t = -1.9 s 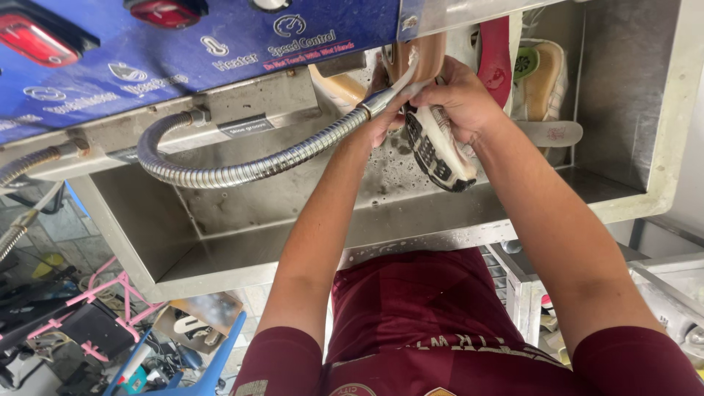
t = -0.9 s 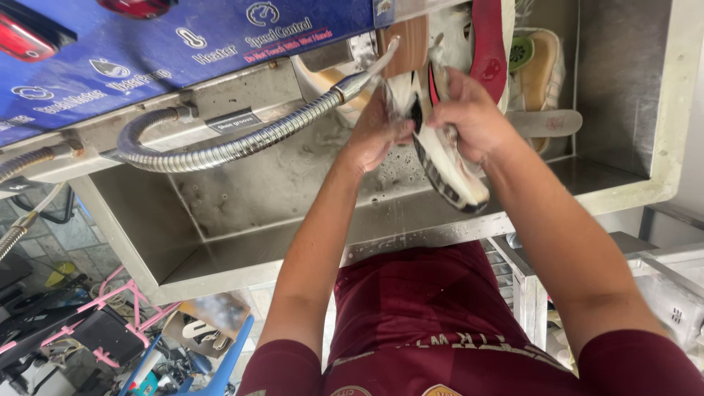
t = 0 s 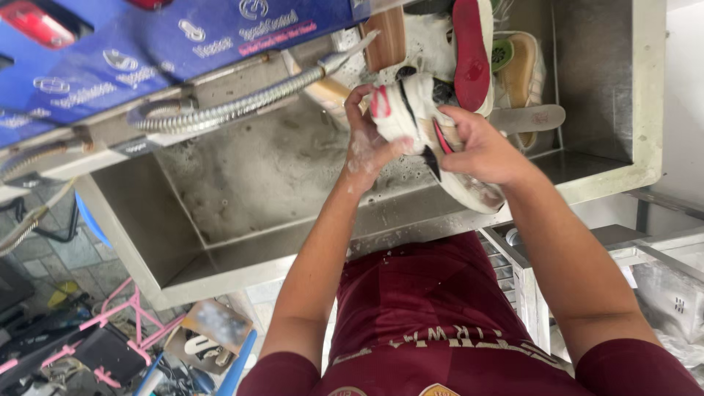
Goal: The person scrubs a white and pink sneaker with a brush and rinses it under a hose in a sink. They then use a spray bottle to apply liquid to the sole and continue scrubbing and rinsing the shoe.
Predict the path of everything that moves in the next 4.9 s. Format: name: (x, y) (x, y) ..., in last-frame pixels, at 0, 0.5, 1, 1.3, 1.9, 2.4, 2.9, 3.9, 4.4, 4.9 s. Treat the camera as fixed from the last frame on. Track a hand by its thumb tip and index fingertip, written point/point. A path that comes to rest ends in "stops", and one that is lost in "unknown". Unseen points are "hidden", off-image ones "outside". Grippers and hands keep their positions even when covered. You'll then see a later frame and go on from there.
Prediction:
white and pink sneaker: (431, 134) (465, 150) (448, 123) (443, 101) (432, 66) (445, 47) (433, 48) (477, 141) (474, 170) (431, 150)
left hand: (411, 146)/(372, 84) (391, 102)/(410, 102) (357, 94)/(375, 85) (363, 85)/(378, 75) (351, 72)/(383, 79) (380, 78)/(380, 81) (372, 86)/(386, 101) (430, 167)/(414, 147) (394, 157)/(409, 133) (348, 90)/(391, 85)
right hand: (442, 163)/(420, 121) (529, 247)/(530, 161) (455, 159)/(474, 123) (438, 122)/(441, 101) (429, 73)/(426, 62) (455, 18)/(445, 12) (435, 29)/(441, 22) (530, 124)/(510, 102) (542, 200)/(525, 160) (471, 199)/(462, 154)

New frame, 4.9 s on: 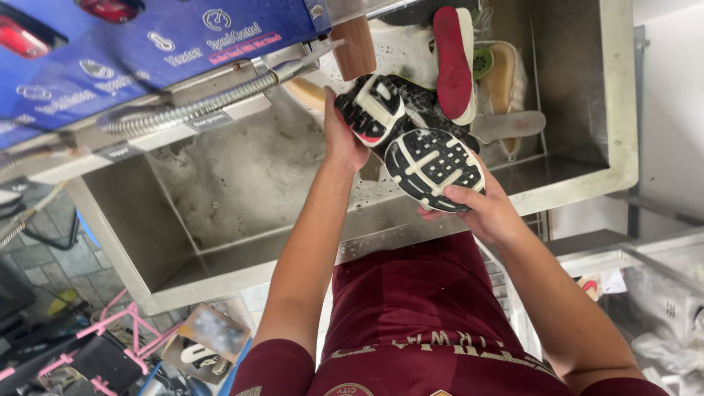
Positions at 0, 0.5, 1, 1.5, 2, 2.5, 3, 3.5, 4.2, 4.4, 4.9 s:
white and pink sneaker: (409, 143) (386, 95) (378, 109) (389, 122) (451, 125) (436, 52) (435, 42) (437, 102) (453, 122) (440, 115) (380, 117)
left hand: (326, 88)/(369, 81) (328, 64)/(355, 54) (329, 56)/(345, 49) (333, 76)/(350, 70) (370, 136)/(373, 100) (345, 77)/(385, 73) (339, 80)/(374, 68) (366, 187)/(355, 125) (372, 196)/(367, 117) (371, 164)/(379, 113) (379, 142)/(392, 95)
right hand: (446, 190)/(439, 146) (394, 121)/(400, 66) (374, 139)/(393, 72) (394, 172)/(411, 107) (473, 159)/(487, 122) (401, 81)/(443, 55) (386, 77)/(445, 34) (409, 161)/(428, 110) (408, 162)/(400, 126) (402, 158)/(387, 124) (382, 161)/(382, 127)

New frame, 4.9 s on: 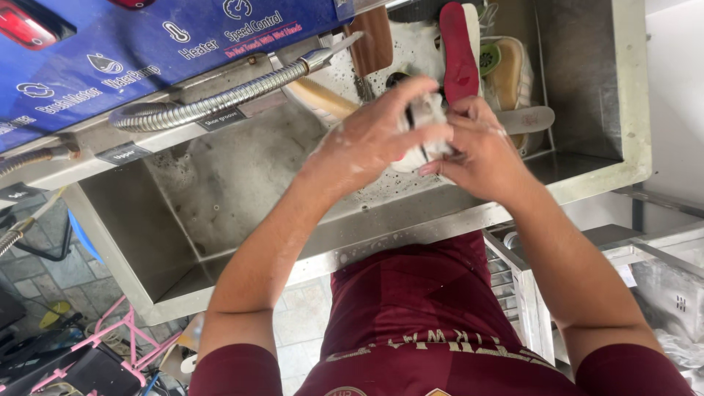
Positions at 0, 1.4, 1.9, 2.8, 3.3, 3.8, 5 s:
white and pink sneaker: (427, 132) (421, 124) (413, 134) (395, 164) (392, 153) (377, 126) (413, 173)
left hand: (423, 156)/(444, 111) (355, 64)/(386, 62) (369, 80)/(378, 75) (355, 141)/(401, 107) (347, 119)/(368, 90) (351, 78)/(361, 77) (371, 201)/(316, 148)
right hand: (424, 174)/(426, 141) (409, 52)/(406, 64) (406, 68)/(397, 71) (452, 165)/(442, 159) (406, 187)/(402, 149) (375, 98)/(375, 75) (522, 187)/(519, 137)

